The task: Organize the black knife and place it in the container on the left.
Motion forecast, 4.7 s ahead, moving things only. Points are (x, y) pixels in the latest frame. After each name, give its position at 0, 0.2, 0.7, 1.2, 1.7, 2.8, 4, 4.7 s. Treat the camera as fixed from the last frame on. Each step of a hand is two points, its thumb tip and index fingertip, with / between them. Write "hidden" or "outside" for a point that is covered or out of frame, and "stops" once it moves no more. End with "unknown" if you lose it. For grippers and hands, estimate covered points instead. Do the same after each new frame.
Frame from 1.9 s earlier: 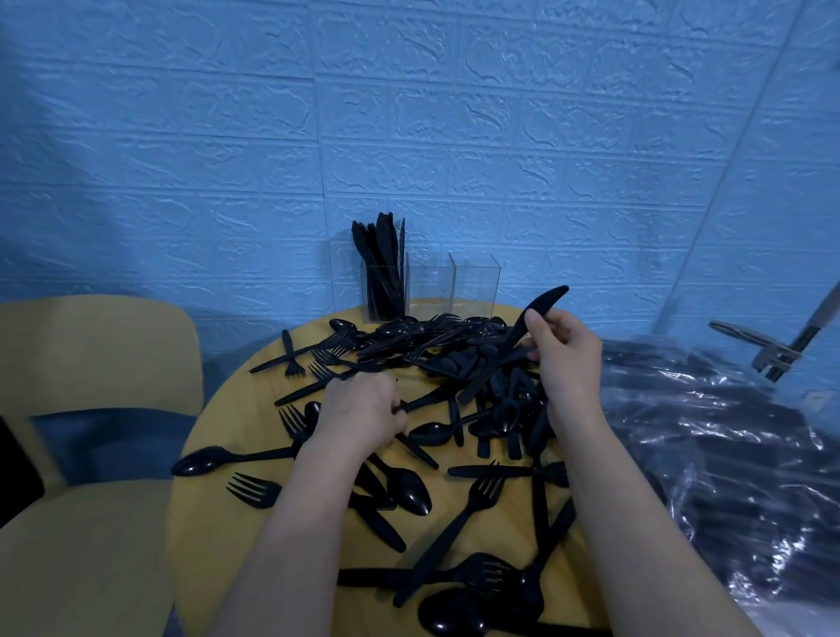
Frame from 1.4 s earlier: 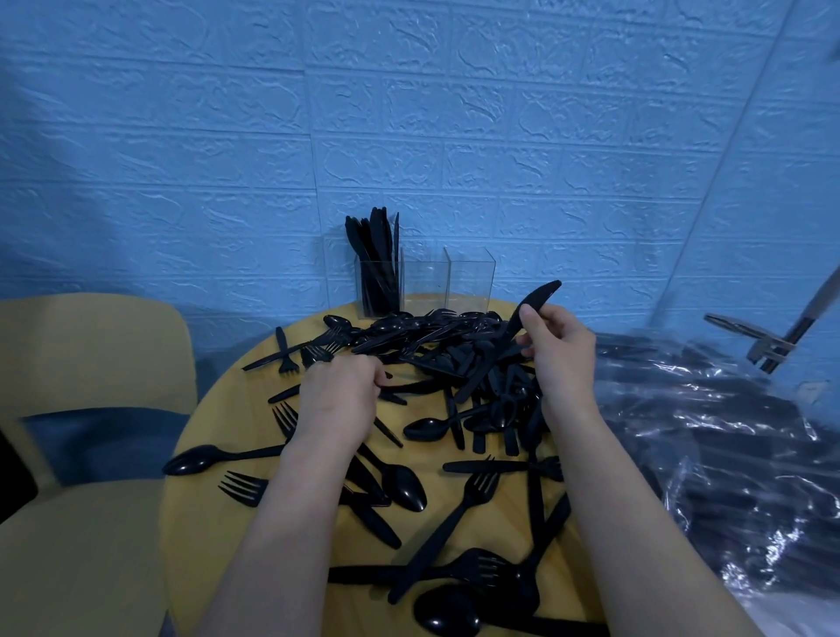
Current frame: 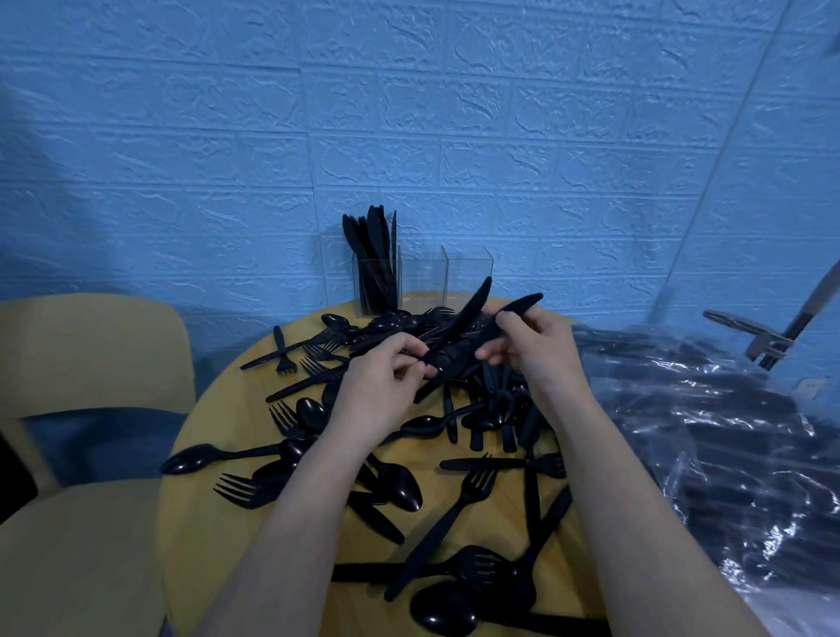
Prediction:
black plastic knife: (478, 341) (480, 343) (467, 326) (411, 321) (413, 320) (380, 308) (394, 302) (446, 336)
black plastic knife: (454, 328) (467, 332) (467, 326) (411, 321) (408, 317) hidden hidden hidden
black plastic knife: hidden hidden hidden hidden hidden (446, 409) (426, 329) (456, 330)
left hand: (425, 359)/(434, 353) (435, 366)/(446, 356) (442, 378)/(446, 354) (400, 355)/(414, 326) (401, 356)/(413, 326) (376, 349)/(384, 325) (370, 342)/(377, 312) (425, 356)/(448, 338)
right hand: (494, 312)/(483, 311) (483, 307)/(485, 314) (474, 290)/(468, 307) (472, 377)/(497, 374) (493, 350)/(496, 354) (453, 396)/(467, 408) (454, 292)/(465, 295) (465, 272)/(479, 285)

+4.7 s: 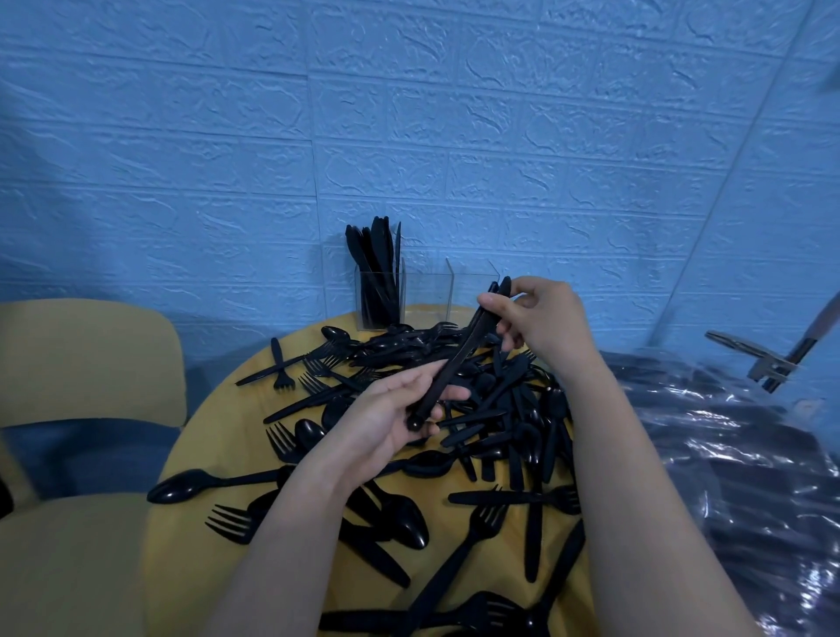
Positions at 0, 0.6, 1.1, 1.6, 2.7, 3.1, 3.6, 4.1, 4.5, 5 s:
black plastic knife: (454, 359) (439, 348) (435, 342) (441, 342) (425, 332) (430, 322) (408, 331) (400, 330) (420, 327) (431, 336)
black plastic knife: hidden hidden (516, 355) (459, 319) hidden hidden hidden hidden hidden hidden
black plastic knife: hidden hidden hidden hidden (521, 340) (444, 326) hidden hidden hidden hidden
black plastic knife: hidden hidden hidden hidden hidden hidden (496, 391) (489, 358) (440, 324) hidden
left hand: (433, 380)/(457, 361) (416, 383)/(432, 355) (413, 381)/(427, 353) (427, 374)/(442, 347) (412, 372)/(422, 346) (415, 362)/(429, 336) (399, 361)/(410, 340) (391, 360)/(400, 337) (408, 360)/(418, 335) (415, 371)/(430, 344)
right hand: (475, 292)/(489, 305) (514, 369)/(535, 365) (514, 339)/(521, 334) (466, 295)/(469, 292) (509, 311)/(511, 311) (458, 296)/(461, 292) (448, 346)/(461, 355) (473, 325)/(477, 322) (461, 289)/(463, 288) (441, 305)/(446, 295)

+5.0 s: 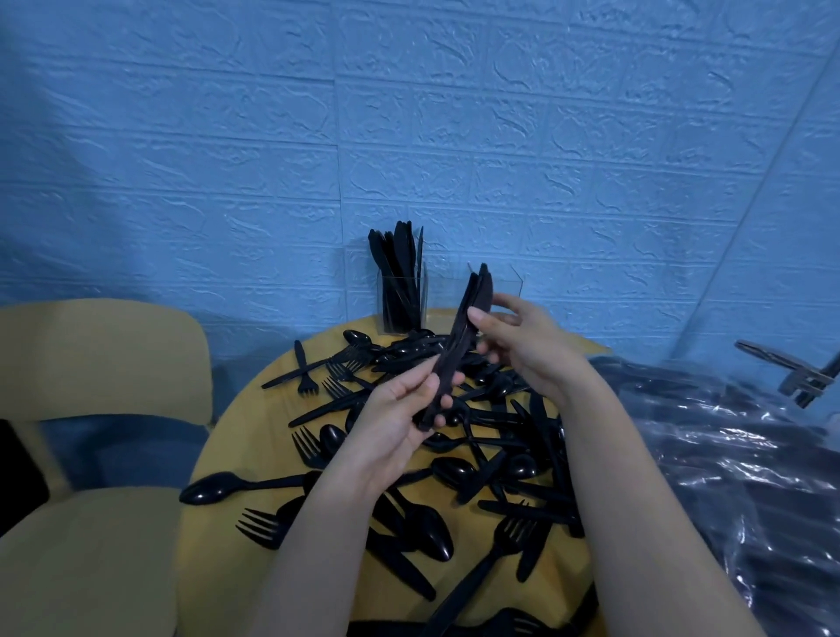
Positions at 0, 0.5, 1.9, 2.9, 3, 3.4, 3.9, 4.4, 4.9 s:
black plastic knife: (455, 345) (457, 265) hidden hidden hidden hidden hidden hidden hidden
black plastic spoon: hidden hidden hidden hidden hidden (497, 312) (470, 321) hidden hidden
left hand: (440, 381)/(455, 354) (421, 293)/(432, 283) (474, 396)/(473, 383) (424, 391)/(424, 377) (421, 394)/(421, 377) (408, 398)/(408, 383) (447, 366)/(452, 357) (390, 375)/(392, 367) (427, 378)/(431, 369)
right hand: (467, 314)/(470, 304) (466, 240)/(468, 244) (537, 377)/(521, 351) (526, 363)/(511, 359) (522, 368)/(503, 362) (495, 334)/(494, 340) (458, 350)/(459, 352) (511, 366)/(500, 360) (497, 395)/(487, 389)

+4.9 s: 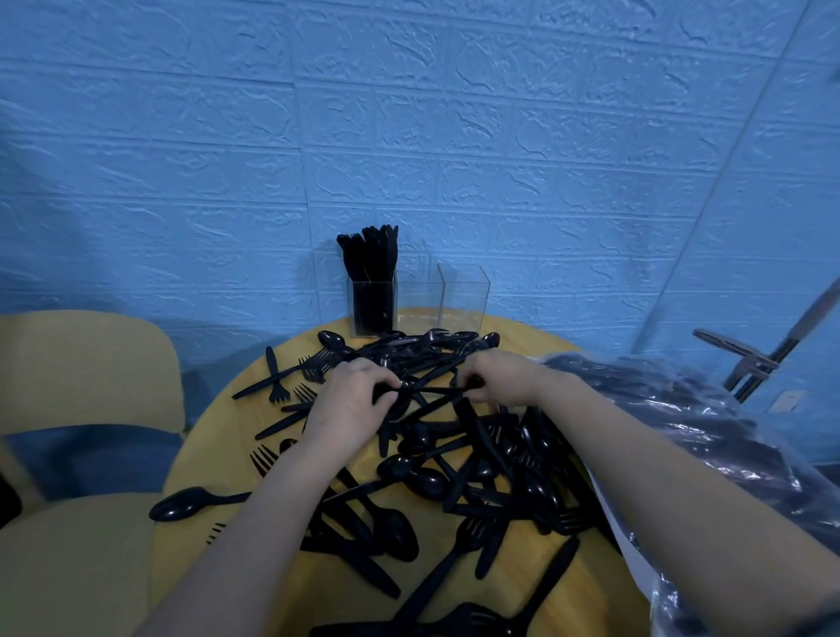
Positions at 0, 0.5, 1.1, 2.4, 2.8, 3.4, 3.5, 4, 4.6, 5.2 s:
black plastic knife: hidden hidden hidden (422, 360) (380, 383) (418, 379) (403, 382) (319, 374) (329, 368) (360, 375)
black plastic knife: hidden hidden hidden (488, 450) (496, 453) (404, 375) (391, 376) hidden hidden hidden
black plastic knife: hidden hidden hidden hidden hidden hidden hidden (424, 449) (440, 389) (377, 378)
left hand: (395, 385)/(399, 375) (418, 392)/(436, 372) (419, 416)/(434, 406) (425, 393)/(430, 359) (386, 404)/(399, 379) (407, 400)/(423, 371) (394, 395)/(413, 371) (328, 391)/(330, 358) (340, 391)/(343, 360) (370, 397)/(373, 366)
right hand: (465, 396)/(456, 390) (484, 379)/(475, 379) (444, 401)/(464, 388) (432, 327)/(448, 338) (459, 408)/(469, 404) (407, 326)/(432, 325) (395, 328)/(416, 325) (430, 459)/(427, 444) (437, 397)/(436, 391) (369, 369)/(381, 376)

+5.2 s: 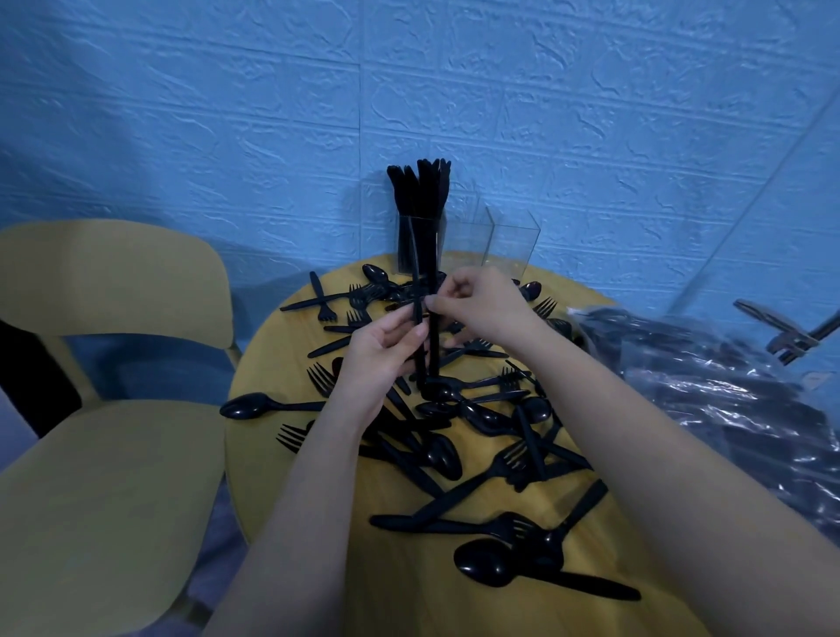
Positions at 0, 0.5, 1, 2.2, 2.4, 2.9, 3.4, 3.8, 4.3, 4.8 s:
black plastic knife: (417, 305) (425, 314) (422, 313) (438, 318) (439, 319) (437, 315) stops
black plastic spoon: hidden hidden hidden hidden hidden (546, 379) (554, 357) (544, 325) hidden hidden
left hand: (426, 327)/(430, 297) (433, 331)/(440, 308) (429, 330)/(435, 306) (443, 337)/(451, 313) (447, 339)/(453, 312) (445, 339)/(451, 313) (443, 335)/(448, 311) stops
right hand: (426, 300)/(437, 308) (531, 406)/(530, 401) (523, 386)/(532, 390) (530, 386)/(540, 368) (506, 395)/(532, 363) (544, 393)/(554, 364) (559, 358)/(558, 334) (545, 343)/(539, 307) (544, 392)/(531, 369) (532, 395)/(517, 377)

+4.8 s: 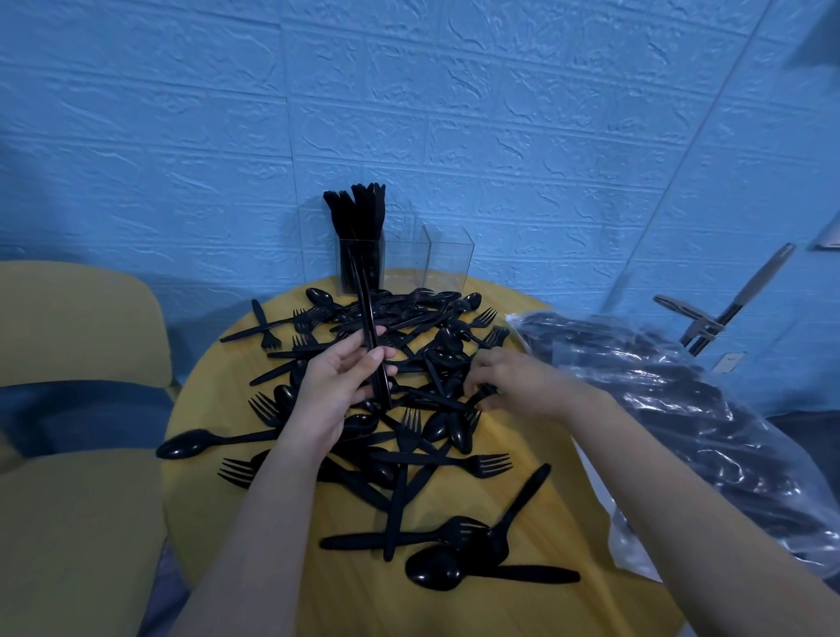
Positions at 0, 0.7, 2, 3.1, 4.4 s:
black plastic knife: (371, 331) (341, 323) (370, 298) (366, 302) (339, 301)
left hand: (380, 351)/(383, 327) (356, 339)/(358, 316) (381, 312)/(386, 292) (379, 315)/(383, 295) (351, 308)/(356, 290)
right hand: (476, 401)/(462, 385) (416, 404)/(411, 378) (488, 328)/(479, 333) (457, 338)/(454, 328) (422, 296)/(420, 297)

